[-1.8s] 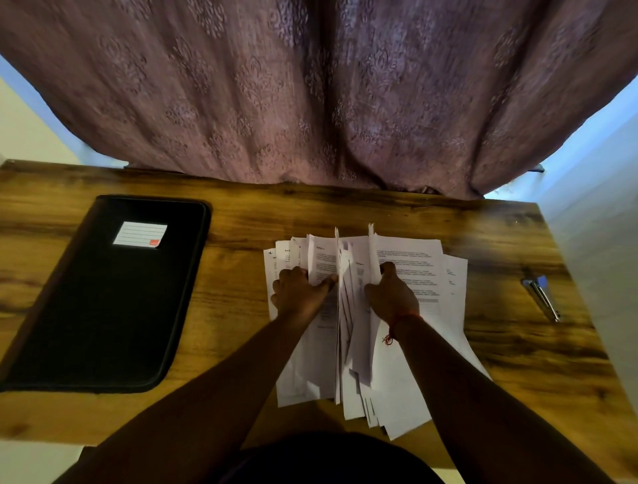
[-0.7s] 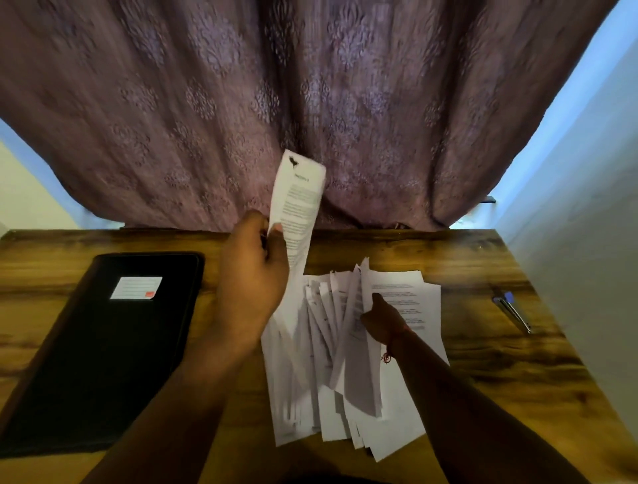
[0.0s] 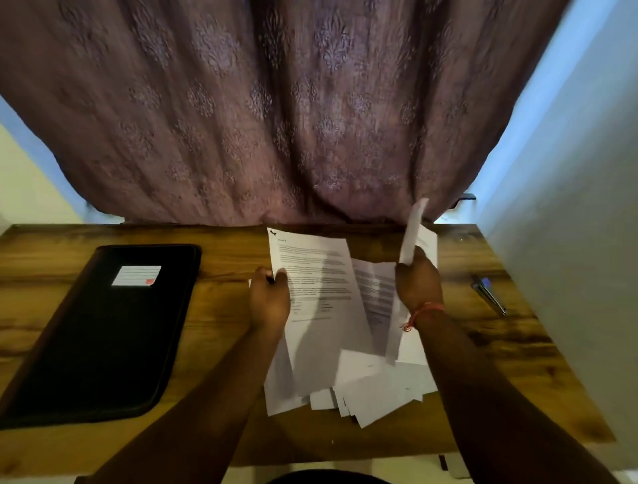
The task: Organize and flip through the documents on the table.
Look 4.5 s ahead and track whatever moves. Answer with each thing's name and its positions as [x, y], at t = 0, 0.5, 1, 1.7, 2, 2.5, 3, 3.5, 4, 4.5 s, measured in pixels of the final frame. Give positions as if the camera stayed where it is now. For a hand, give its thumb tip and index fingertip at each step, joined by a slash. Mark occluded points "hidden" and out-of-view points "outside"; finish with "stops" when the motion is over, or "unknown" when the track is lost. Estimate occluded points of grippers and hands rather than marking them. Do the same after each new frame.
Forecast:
bundle of printed sheets: [411, 279] [340, 321] [369, 313] stops
loose pile of printed papers: [354, 369] [354, 369] [317, 338] [323, 322] [325, 321] [325, 324] [323, 324] [317, 328] stops
printed sheet of paper: [321, 304] [315, 337] hidden hidden hidden hidden hidden hidden hidden hidden
left hand: [284, 269]/[285, 277] [308, 291]/[316, 290] [296, 295]/[299, 298] [326, 307]/[308, 293] [330, 307]/[296, 285] [327, 308]/[291, 290] [316, 297]/[285, 287] [310, 308]/[301, 300] [309, 307]/[279, 291] [305, 304]/[294, 295]
right hand: [397, 267]/[397, 255] [299, 310]/[304, 307] [334, 297]/[340, 290] [341, 284]/[345, 291] [341, 284]/[343, 295] [343, 286]/[346, 292] [340, 299]/[346, 291] stops

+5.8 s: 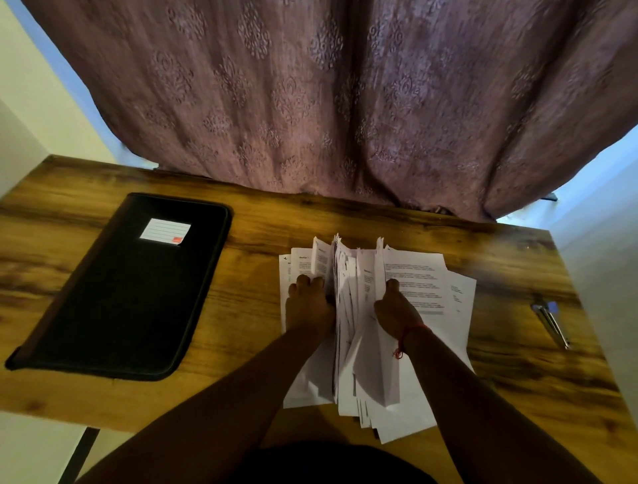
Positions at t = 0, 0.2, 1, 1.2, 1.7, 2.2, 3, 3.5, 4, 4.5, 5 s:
bundle of printed sheets: [411, 317] [411, 317] [416, 320] [430, 318] [381, 295] [369, 301] [395, 304] stops
loose pile of printed papers: [351, 341] [351, 341] [366, 367] [366, 367] [366, 367] [366, 367] [338, 337] stops
printed sheet of paper: [323, 314] [325, 309] [372, 222] [370, 258] [347, 302] [341, 305] hidden hidden hidden hidden hidden
left hand: [332, 296]/[322, 282] [336, 292]/[329, 280] [364, 181]/[364, 159] [326, 223]/[327, 202] [332, 267]/[332, 258] [337, 270]/[347, 277] [313, 280]/[313, 279] [321, 292]/[302, 272] [318, 284]/[305, 268] [322, 289]/[309, 265] [318, 286]/[320, 278]
right hand: [376, 303]/[382, 287] [376, 304]/[382, 287] [392, 296]/[393, 287] [425, 288]/[424, 278] [375, 282]/[372, 265] [314, 306]/[329, 287] [362, 301]/[368, 284] stops

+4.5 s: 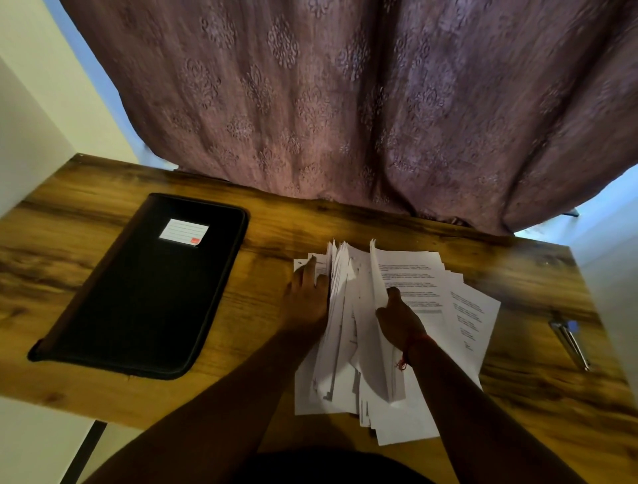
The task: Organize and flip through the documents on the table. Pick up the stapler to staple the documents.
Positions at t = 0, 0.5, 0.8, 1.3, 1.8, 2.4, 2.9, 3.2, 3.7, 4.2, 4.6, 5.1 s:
bundle of printed sheets: [410, 316] [409, 317] [410, 318] [415, 320] [434, 317] [359, 324] [327, 332] [347, 267] [265, 245] [252, 250] [247, 256] [246, 255]
loose pile of printed papers: [354, 347] [354, 348] [354, 348] [363, 354] [403, 344] stops
printed sheet of paper: hidden hidden [320, 325] [357, 284] [359, 267] [324, 343] hidden hidden hidden hidden hidden hidden
left hand: [336, 296]/[324, 271] [333, 293]/[334, 285] [339, 288]/[324, 272] [369, 257]/[368, 245] [326, 256]/[326, 238] [308, 309]/[309, 286] [301, 291]/[305, 285] [306, 239]/[309, 225] [211, 222]/[213, 212] [212, 219]/[212, 208] [209, 222]/[208, 206] [195, 213]/[190, 194]
right hand: [377, 310]/[384, 293] [378, 311]/[384, 295] [377, 311]/[384, 292] [381, 306]/[387, 292] [422, 297]/[424, 283] [325, 316]/[329, 303] [337, 300]/[347, 284] [388, 259]/[387, 244] [293, 248]/[299, 234] [281, 245]/[293, 238] [283, 246]/[292, 235] [291, 242]/[299, 233]

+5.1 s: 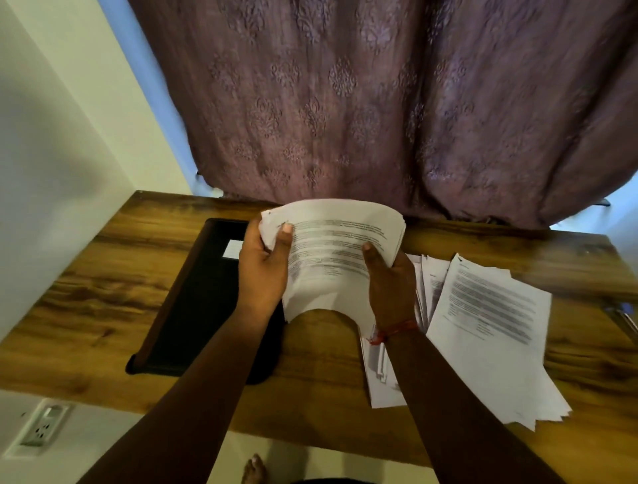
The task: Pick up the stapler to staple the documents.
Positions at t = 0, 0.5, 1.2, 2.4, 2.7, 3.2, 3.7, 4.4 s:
bundle of printed sheets: [331, 257] [328, 254] [330, 245] [333, 246] [331, 241] stops
left hand: [291, 224]/[283, 209] [297, 212]/[285, 204] [305, 227]/[297, 214] [306, 240]/[305, 226] [309, 238]/[310, 227] [305, 223]/[305, 216] [306, 226]/[307, 217] [299, 227]/[302, 220]
right hand: [368, 243]/[370, 236] [363, 234]/[365, 227] [355, 239]/[360, 235] [353, 259]/[356, 255] [350, 255]/[354, 251] [358, 236]/[360, 228] [354, 243]/[359, 238] [355, 244]/[358, 240]

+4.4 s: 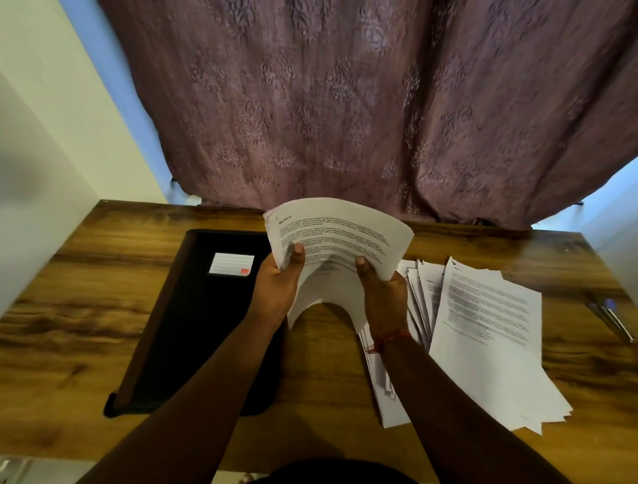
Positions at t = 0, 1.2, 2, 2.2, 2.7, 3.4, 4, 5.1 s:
small metal stapler with blue tip: [611, 319] [611, 319] [611, 319] [611, 319] [611, 319] [611, 319] outside [530, 253]
bundle of printed sheets: [333, 255] [331, 249] [331, 255] [332, 254] [330, 249] [384, 305] [467, 321] [453, 318]
left hand: [303, 242]/[304, 233] [304, 240]/[304, 228] [305, 251]/[301, 240] [305, 249]/[303, 239] [300, 243]/[304, 239] [362, 280]/[363, 277] [441, 293]/[435, 284] [431, 287]/[427, 276]
right hand: [362, 258]/[363, 253] [358, 250]/[361, 241] [356, 265]/[362, 258] [356, 264]/[362, 257] [356, 257]/[359, 254] [414, 286]/[410, 282] [576, 295]/[591, 291] [480, 262]/[495, 248]

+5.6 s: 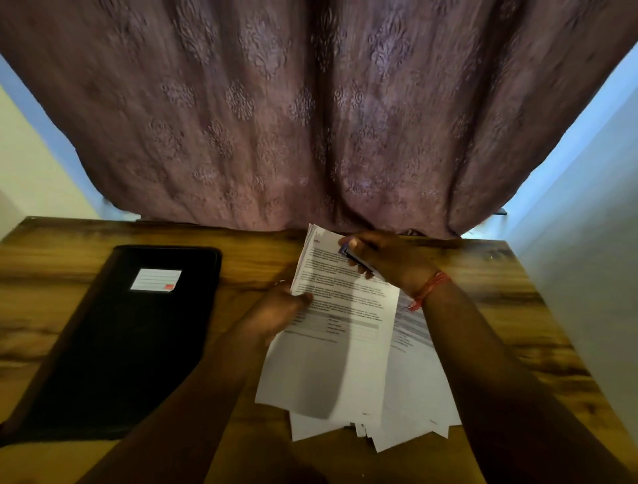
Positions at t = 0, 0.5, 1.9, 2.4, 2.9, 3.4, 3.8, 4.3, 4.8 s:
small metal stapler with blue tip: [359, 259] [366, 233] [368, 234] [368, 236] [371, 240] [370, 243] [365, 244] [362, 253] hidden
bundle of printed sheets: [334, 327] [340, 323] [329, 338] [328, 337] [327, 340] [326, 341] [325, 342] [317, 347] [293, 341]
left hand: [314, 293]/[318, 284] [325, 289]/[331, 277] [322, 288]/[334, 275] [322, 287]/[330, 276] [320, 288]/[329, 278] [321, 289]/[331, 277] [318, 289]/[328, 277] [310, 297]/[315, 286] [288, 298]/[293, 282]
right hand: [350, 242]/[341, 245] [353, 247]/[352, 224] [366, 247]/[358, 233] [365, 248]/[355, 234] [368, 250]/[360, 237] [365, 251]/[356, 241] [358, 253]/[351, 243] [356, 266]/[349, 249] [369, 302]/[368, 307]

